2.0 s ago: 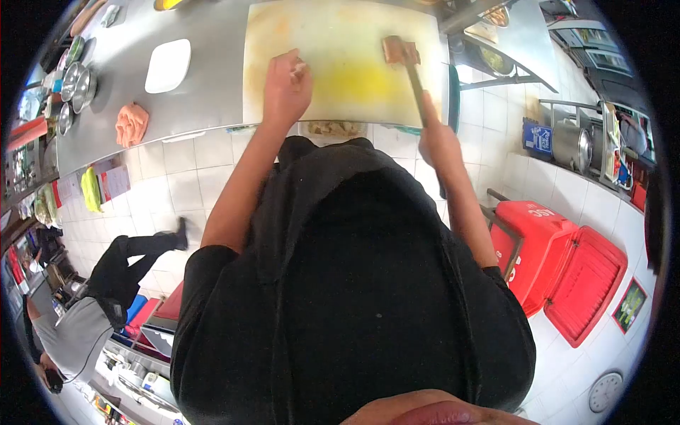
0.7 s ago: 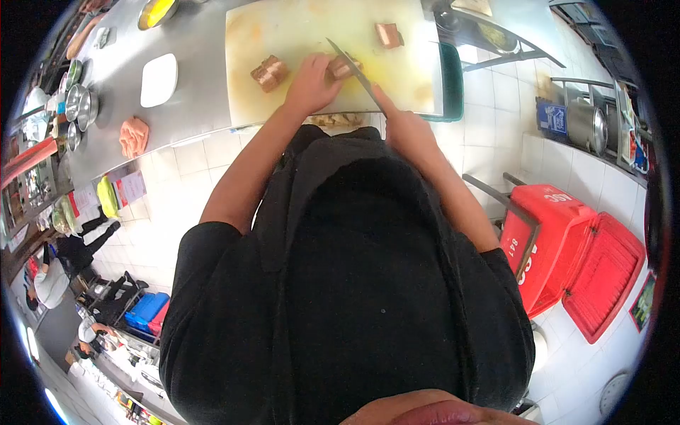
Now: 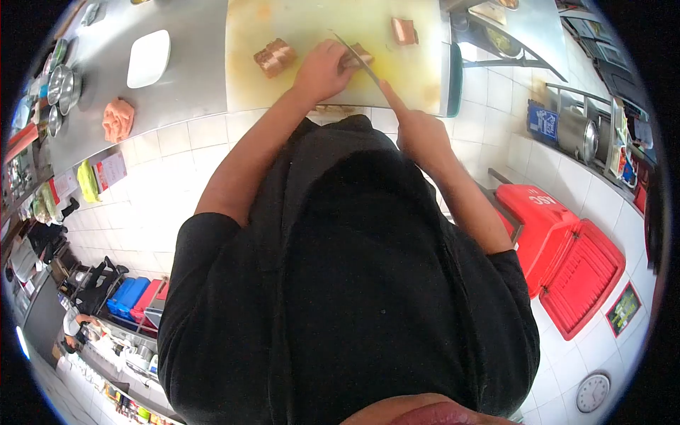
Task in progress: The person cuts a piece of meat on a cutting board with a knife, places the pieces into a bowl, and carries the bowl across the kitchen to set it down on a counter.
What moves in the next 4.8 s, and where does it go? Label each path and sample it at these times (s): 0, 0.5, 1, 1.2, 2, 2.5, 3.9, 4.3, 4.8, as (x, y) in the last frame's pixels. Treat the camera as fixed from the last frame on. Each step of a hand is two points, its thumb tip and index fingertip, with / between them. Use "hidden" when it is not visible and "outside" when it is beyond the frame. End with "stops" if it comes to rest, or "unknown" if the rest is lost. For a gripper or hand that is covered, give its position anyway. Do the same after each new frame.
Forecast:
black-handled chef's knife: (368, 70) (353, 52) (364, 71) (362, 75) (384, 66) (375, 62) (429, 104) (408, 81) (436, 94)
layered pork belly chunk: (356, 56) (352, 50) (353, 52) (349, 51) (351, 56) (356, 54) (331, 64) (346, 70) (346, 70)
browned pork belly chunk: (404, 31) (404, 31) (404, 31) (404, 31) (404, 31) (404, 31) (404, 31) (404, 31) (345, 9)
left hand: (354, 65)/(346, 53) (351, 67)/(346, 53) (348, 69)/(339, 53) (346, 69)/(339, 55) (346, 67)/(338, 45) (358, 65)/(352, 41) (319, 93)/(310, 66) (337, 62)/(330, 34) (350, 22)/outside
right hand: (405, 129)/(387, 83) (384, 104)/(364, 64) (397, 126)/(380, 79) (397, 123)/(377, 83) (411, 116)/(396, 71) (412, 110)/(389, 69) (422, 133)/(440, 103) (410, 110)/(423, 75) (435, 119)/(448, 90)

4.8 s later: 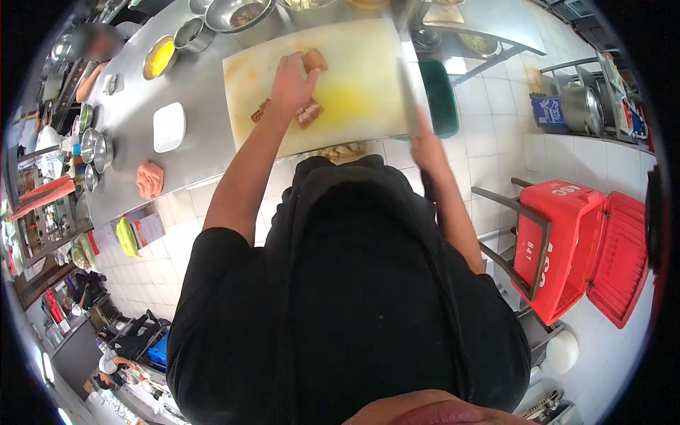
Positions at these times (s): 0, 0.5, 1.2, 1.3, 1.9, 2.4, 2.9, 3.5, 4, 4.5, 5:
black-handled chef's knife: (411, 112) (407, 117) (362, 101) (361, 100) (343, 84) (353, 103) (346, 95) (337, 90) (369, 90) (357, 89) (349, 81)
browned pork belly chunk: (313, 61) (325, 63) (351, 90) (351, 89) (348, 88) (347, 90) (347, 90) (344, 90) (344, 89) (346, 88) (342, 85)
left hand: (316, 71)/(300, 53) (331, 65)/(323, 50) (346, 101)/(340, 87) (345, 99)/(340, 86) (340, 98)/(336, 85) (335, 99)/(329, 83) (333, 99)/(327, 88) (333, 100)/(327, 90) (334, 95)/(325, 83) (347, 95)/(343, 78) (342, 90)/(338, 74)
right hand: (417, 136)/(420, 105) (413, 150)/(421, 115) (396, 137)/(375, 106) (398, 140)/(374, 104) (369, 119)/(349, 89) (384, 136)/(363, 103) (385, 130)/(355, 97) (368, 125)/(344, 94) (399, 125)/(377, 87) (394, 125)/(367, 92) (376, 115)/(357, 84)

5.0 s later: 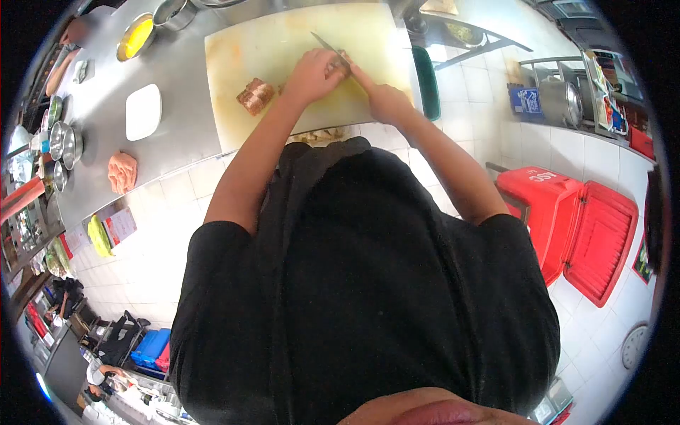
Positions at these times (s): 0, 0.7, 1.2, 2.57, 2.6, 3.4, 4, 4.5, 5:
black-handled chef's knife: (344, 63) (359, 40) (374, 51) stops
layered pork belly chunk: (256, 96) (256, 96) (256, 96) (253, 93) (253, 93) (240, 93) (242, 91) (138, 110) (137, 121)
layered pork belly chunk: (283, 89) (283, 89) (283, 89) (290, 85) (290, 85) (238, 94) (243, 93) (137, 107) (140, 118)
browned pork belly chunk: (338, 66) (334, 69) (327, 71) (301, 84) (301, 84) (247, 94) (251, 94) (147, 102) (148, 113)
left hand: (338, 71)/(334, 54) (264, 119)/(254, 102) (221, 147)/(210, 131) (240, 91)/(234, 69) (241, 90)/(235, 68) (226, 100)/(235, 77) (224, 100)/(233, 81) (133, 125)/(122, 114) (138, 134)/(126, 127)
right hand: (371, 98)/(354, 66) (363, 52)/(365, 46) (320, 80)/(329, 58) (291, 96)/(302, 67) (290, 96)/(302, 67) (233, 106)/(248, 69) (238, 105)/(257, 76) (148, 106)/(134, 95) (148, 112)/(130, 110)

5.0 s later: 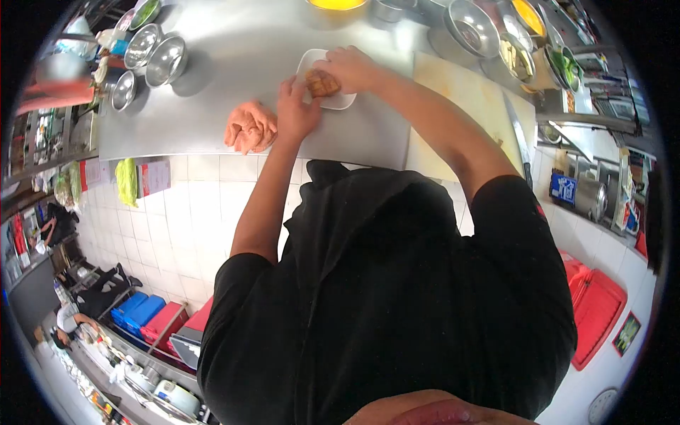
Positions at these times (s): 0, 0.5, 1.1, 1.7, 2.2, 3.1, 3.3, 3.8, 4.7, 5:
black-handled chef's knife: (520, 138) (520, 138) (520, 138) (520, 138) (520, 138) (520, 140) (519, 144) (467, 162) (542, 187) (535, 187)
browned pork belly chunk: (333, 83) (344, 73) stops
orange cleaning cloth: (251, 126) (251, 126) (254, 124) (257, 123) (257, 120) (304, 126) stops
left hand: (318, 99)/(309, 82) (311, 102)/(303, 85) (249, 120)/(237, 110) (251, 126)/(242, 119) (251, 123)/(243, 116) (304, 130)/(298, 116) (308, 131)/(299, 117) (319, 134)/(306, 120) stops
right hand: (340, 83)/(319, 67) (465, 128)/(476, 120) (498, 140)/(499, 131) (479, 122)/(479, 121) (357, 60)/(361, 61) (515, 161)/(525, 155) (524, 173)/(531, 166) (476, 202)/(484, 189) (542, 197)/(538, 194) (531, 193)/(528, 187)

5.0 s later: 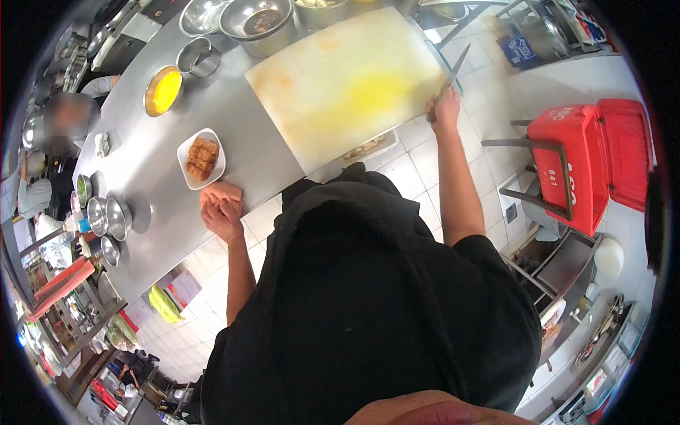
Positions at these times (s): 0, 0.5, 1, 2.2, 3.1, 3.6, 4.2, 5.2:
black-handled chef's knife: (453, 76) (350, 98) (445, 82) (350, 80) (384, 74) (438, 75) (346, 96) (450, 84)
right hand: (445, 88)/(438, 85) (368, 132)/(367, 117) (444, 90)/(438, 86) (368, 87)/(359, 92) (391, 82)/(383, 84) (445, 85)/(436, 83) (363, 131)/(363, 115) (444, 97)/(441, 95)

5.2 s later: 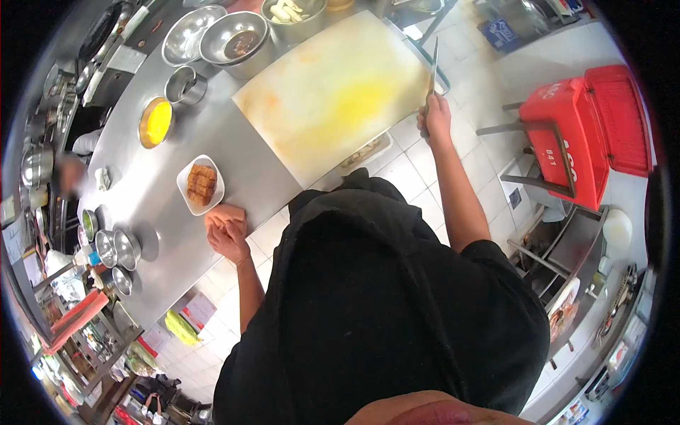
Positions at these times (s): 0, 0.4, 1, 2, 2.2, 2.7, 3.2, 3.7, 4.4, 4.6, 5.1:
black-handled chef's knife: (432, 81) (344, 121) (397, 94) (360, 82) (360, 82) (360, 82) (363, 76) (364, 88) (367, 99) (360, 106) (350, 111)
orange cleaning cloth: (225, 221) (231, 217) (239, 216) (312, 151) (351, 114) (449, 20) (402, 26) (449, 67) (355, 39) (367, 28) (349, 109)
left hand: (229, 221)/(217, 218) (239, 219)/(220, 218) (246, 215)/(232, 217) (313, 158)/(312, 141) (360, 153)/(356, 127) (375, 138)/(362, 125) (397, 119)/(371, 101) (382, 133)/(365, 114) (378, 147)/(363, 128) (369, 156)/(356, 142) (361, 165)/(356, 156)
right hand: (428, 95)/(426, 92) (372, 149)/(368, 134) (415, 127)/(415, 114) (308, 162)/(296, 158) (358, 120)/(343, 118) (463, 11)/(443, 2) (400, 28)/(400, 32) (451, 76)/(443, 70) (363, 42)/(343, 41) (366, 25)/(352, 25) (354, 120)/(345, 120)

